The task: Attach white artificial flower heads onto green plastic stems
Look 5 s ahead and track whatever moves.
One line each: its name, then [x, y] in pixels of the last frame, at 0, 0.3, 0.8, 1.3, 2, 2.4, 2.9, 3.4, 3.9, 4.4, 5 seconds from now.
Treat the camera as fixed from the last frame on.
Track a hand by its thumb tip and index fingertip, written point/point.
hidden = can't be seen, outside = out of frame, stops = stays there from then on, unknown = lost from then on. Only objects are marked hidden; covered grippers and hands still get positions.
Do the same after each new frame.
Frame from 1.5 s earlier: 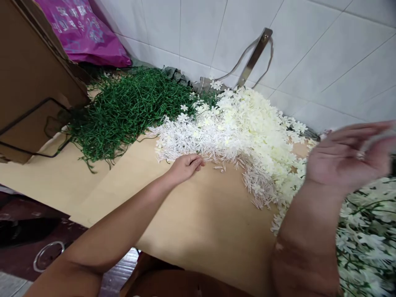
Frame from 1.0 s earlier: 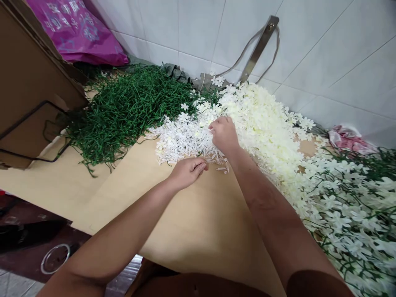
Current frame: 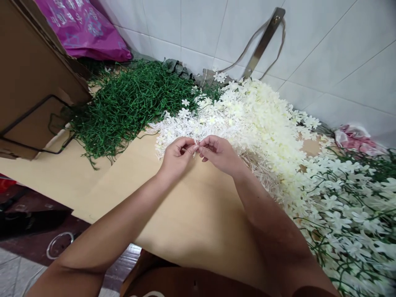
green plastic stem: hidden hidden hidden hidden [201, 152] [202, 149] [192, 176] stops
white artificial flower head: hidden hidden hidden [204, 95] [223, 176] stops
white artificial flower head: hidden hidden hidden hidden hidden hidden hidden hidden [206, 136] [205, 145] [205, 146]
small white plastic stamen: [197, 144] [203, 146] [232, 132] [236, 129] [221, 141] [211, 147] [227, 137] [221, 141] [219, 136] [209, 144] [209, 144]
left hand: [198, 146]/[196, 146] [198, 147]/[201, 145] [200, 111]/[199, 109] [201, 92]/[202, 93] [216, 136]/[209, 144] [206, 153]/[205, 159] [200, 147]/[203, 149] [194, 124]/[195, 125] [202, 134]/[201, 131] [204, 145]/[202, 143] [204, 147]/[202, 144]
right hand: [196, 148]/[201, 150] [199, 149]/[205, 149] [228, 129]/[230, 134] [230, 127]/[232, 133] [226, 137]/[223, 139] [211, 145]/[212, 148] [229, 131]/[231, 135] [223, 136]/[224, 139] [215, 138]/[217, 139] [207, 144]/[208, 147] [205, 145]/[207, 147]

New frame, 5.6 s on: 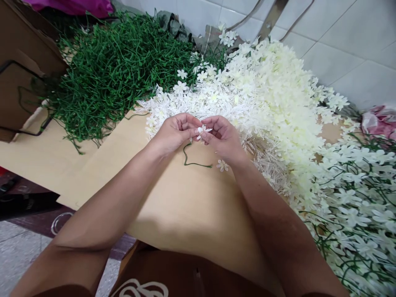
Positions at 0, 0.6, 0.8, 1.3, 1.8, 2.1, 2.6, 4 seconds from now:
green plastic stem: [187, 163] [181, 158] [185, 156] [185, 153] [184, 153] [182, 154] [184, 157] [191, 155]
left hand: [207, 131]/[199, 128] [185, 142]/[186, 143] [194, 138]/[192, 137] [204, 134]/[198, 133] [203, 133]/[195, 134] [199, 136]/[194, 136] [198, 137]/[195, 139] [201, 133]/[198, 142]
right hand: [199, 132]/[205, 128] [200, 135]/[205, 134] [202, 135]/[205, 133] [205, 134]/[209, 134] [197, 138]/[206, 135] [197, 140]/[205, 138] [196, 140]/[205, 139] [203, 136]/[208, 135]

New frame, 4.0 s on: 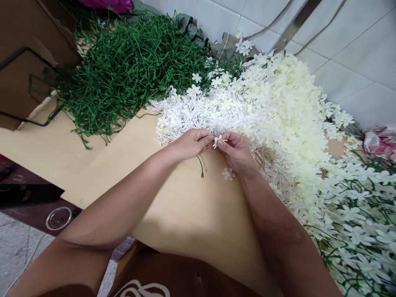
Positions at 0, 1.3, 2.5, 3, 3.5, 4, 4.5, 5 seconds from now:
green plastic stem: [199, 159] [233, 207] stops
white artificial flower head: [217, 142] [227, 183] stops
left hand: [213, 138]/[209, 147] [194, 123]/[196, 126] [233, 124]/[228, 126] [213, 102]/[215, 100] [238, 129]/[235, 131] [232, 131]/[233, 133] [225, 114]/[223, 113] [233, 136]/[233, 130]
right hand: [217, 142]/[220, 141] [222, 169]/[218, 166] [230, 123]/[237, 126] [243, 123]/[250, 127] [236, 132]/[245, 134] [236, 131]/[236, 138] [215, 156]/[223, 167] [241, 136]/[241, 140]

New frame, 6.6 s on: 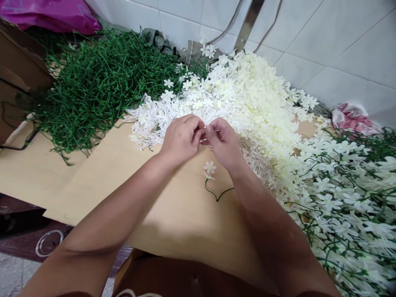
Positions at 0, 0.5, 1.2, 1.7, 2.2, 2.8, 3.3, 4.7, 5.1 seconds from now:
white artificial flower head: [210, 167] [210, 167] [210, 167] [212, 170] hidden hidden [208, 136] stops
small white plastic stamen: [207, 130] [206, 129] [247, 112] [273, 109] [250, 126] [253, 131] [219, 140] [211, 136] hidden
left hand: [198, 131]/[200, 134] [204, 129]/[198, 133] [186, 117]/[182, 124] [216, 169]/[207, 165] [222, 159]/[219, 157] [203, 149]/[205, 148] [205, 138]/[204, 137] [210, 134]/[204, 136] [210, 137]/[206, 136]
right hand: [204, 123]/[209, 134] [207, 124]/[214, 135] [250, 97]/[251, 109] [257, 106]/[256, 111] [240, 127]/[243, 132] [245, 133]/[246, 138] [216, 142]/[217, 147] [211, 138]/[212, 144] [211, 140]/[210, 145]

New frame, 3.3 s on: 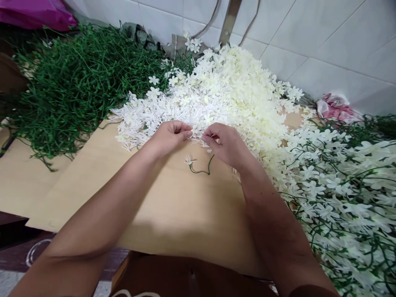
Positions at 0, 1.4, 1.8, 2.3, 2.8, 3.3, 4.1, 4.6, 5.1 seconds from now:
green plastic stem: [207, 172] [207, 172] [207, 172] [207, 172] [207, 172] [211, 161] [198, 131] [199, 132] hidden
white artificial flower head: [196, 132] [193, 131] [195, 134] [195, 135] [195, 132] [214, 126] [204, 129] [203, 128] [199, 130]
small white plastic stamen: [206, 136] [199, 133] hidden hidden hidden hidden hidden hidden hidden
left hand: [193, 134]/[192, 134] [197, 130]/[191, 132] [198, 133]/[194, 133] [197, 137]/[192, 133] [200, 137]/[192, 135] [216, 161]/[209, 157] [196, 132]/[196, 139] [198, 134]/[196, 143] [201, 131]/[194, 143]
right hand: [204, 137]/[205, 143] [199, 134]/[200, 140] [199, 136]/[199, 141] [199, 135]/[198, 140] [196, 136]/[197, 130] [213, 123]/[221, 124] [206, 132]/[209, 129] [205, 131]/[208, 131] [197, 136]/[206, 137]

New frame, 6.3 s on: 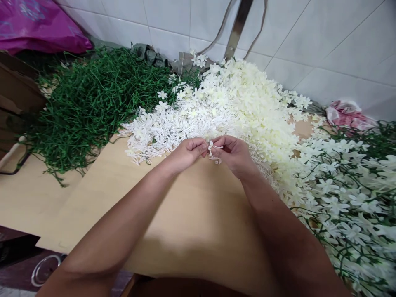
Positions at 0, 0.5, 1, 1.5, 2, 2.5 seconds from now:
white artificial flower head: [210, 148] [214, 146] [214, 152] [209, 158] [211, 152] [211, 153]
small white plastic stamen: [217, 148] [219, 146] [219, 152] [213, 157] [215, 151] [217, 151]
right hand: [208, 151]/[214, 152] [215, 149]/[218, 147] [211, 159]/[216, 154] [203, 163]/[212, 159] [204, 157]/[213, 155] [206, 155]/[215, 154]

